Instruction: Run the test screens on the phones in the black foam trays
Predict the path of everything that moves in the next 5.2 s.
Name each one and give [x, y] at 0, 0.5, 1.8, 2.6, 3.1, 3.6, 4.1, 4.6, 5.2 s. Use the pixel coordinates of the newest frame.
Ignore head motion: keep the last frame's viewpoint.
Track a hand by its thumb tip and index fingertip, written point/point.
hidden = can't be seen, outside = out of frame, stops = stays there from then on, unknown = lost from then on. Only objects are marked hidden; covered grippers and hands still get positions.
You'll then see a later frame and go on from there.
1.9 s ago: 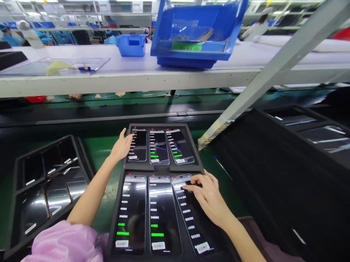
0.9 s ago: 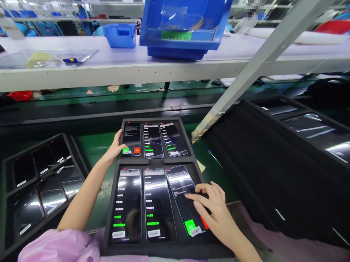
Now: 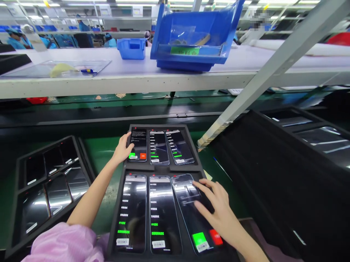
left hand: [132, 144]/[131, 133] [129, 141]/[135, 137] [132, 154]/[129, 136] [129, 147]/[132, 139] [130, 146]/[133, 139] [129, 146]/[130, 137] [131, 151]/[126, 138] [130, 148]/[131, 139] [127, 148]/[133, 146]
right hand: [195, 204]/[191, 186] [193, 189]/[186, 183] [198, 226]/[190, 207] [191, 189]/[185, 182] [193, 190]/[187, 185] [193, 207]/[185, 203] [202, 229]/[190, 200] [193, 203]/[188, 188] [197, 196]/[189, 191]

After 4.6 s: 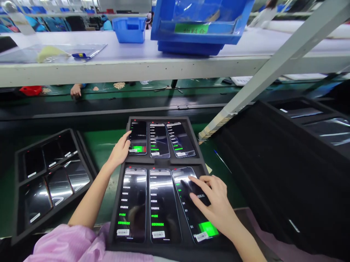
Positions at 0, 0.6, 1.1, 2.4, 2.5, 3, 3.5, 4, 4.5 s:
left hand: [129, 141]/[130, 131] [126, 141]/[132, 139] [126, 144]/[132, 143] [127, 144]/[130, 139] [127, 144]/[130, 139] [131, 145]/[134, 141] [133, 145]/[136, 143] [132, 145]/[135, 141] [132, 146]/[133, 135]
right hand: [194, 195]/[189, 181] [198, 189]/[190, 184] [200, 188]/[189, 186] [208, 208]/[194, 213] [210, 207]/[195, 207] [205, 203]/[192, 197] [201, 201]/[191, 192] [198, 201]/[191, 188] [196, 203]/[192, 186]

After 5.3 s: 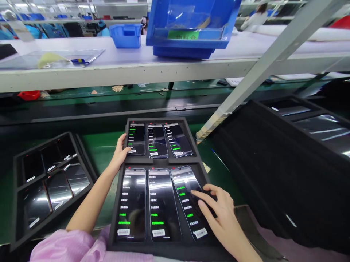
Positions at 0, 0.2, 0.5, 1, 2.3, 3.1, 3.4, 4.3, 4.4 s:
left hand: [130, 149]/[126, 134] [129, 147]/[125, 133] [130, 146]/[125, 133] [131, 145]/[124, 132] [130, 146]/[123, 135] [131, 145]/[122, 132] [132, 139]/[124, 127] [130, 146]/[124, 130] [131, 147]/[124, 130]
right hand: [201, 203]/[192, 194] [204, 201]/[192, 195] [204, 202]/[193, 196] [207, 212]/[195, 223] [202, 220]/[198, 234] [208, 209]/[195, 206] [201, 202]/[192, 193] [205, 206]/[192, 198] [204, 206]/[192, 198]

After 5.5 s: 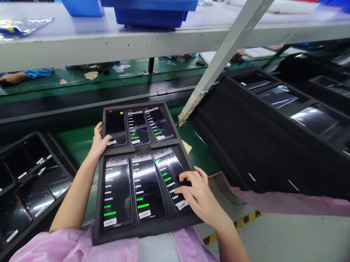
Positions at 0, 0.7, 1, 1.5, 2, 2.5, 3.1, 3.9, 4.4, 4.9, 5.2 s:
left hand: [111, 136]/[102, 122] [114, 133]/[119, 130] [114, 133]/[120, 134] [100, 131]/[110, 129] [98, 114]/[100, 107] [110, 132]/[103, 118] [110, 135]/[100, 118] [109, 151]/[97, 133] [107, 153]/[107, 140] [110, 146]/[111, 141] [107, 148]/[109, 138]
right hand: [187, 187]/[177, 195] [188, 183]/[175, 177] [184, 182]/[173, 177] [193, 185]/[180, 186] [187, 165]/[183, 151] [186, 177]/[174, 171] [185, 176]/[174, 174] [193, 192]/[180, 198] [187, 198]/[179, 207] [183, 198]/[180, 206] [187, 196]/[179, 201]

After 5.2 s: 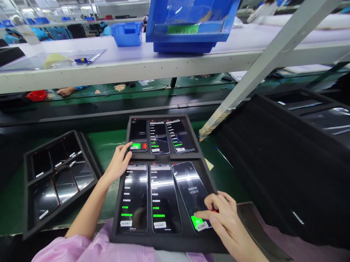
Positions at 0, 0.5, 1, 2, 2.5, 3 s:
right hand: [208, 216]/[197, 220] [210, 211]/[196, 211] [214, 212]/[200, 217] [211, 215]/[200, 221] [207, 219]/[200, 230] [215, 215]/[200, 219]

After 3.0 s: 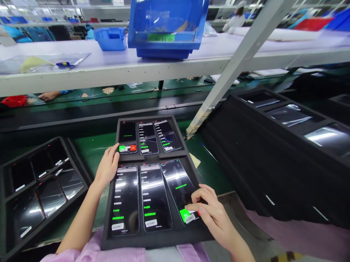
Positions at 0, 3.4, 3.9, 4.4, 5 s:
black foam tray of six phones with dark screens: hidden [123, 163] [136, 161] [146, 159] [144, 155]
left hand: [117, 152]/[118, 144] [99, 213]/[104, 208] unknown

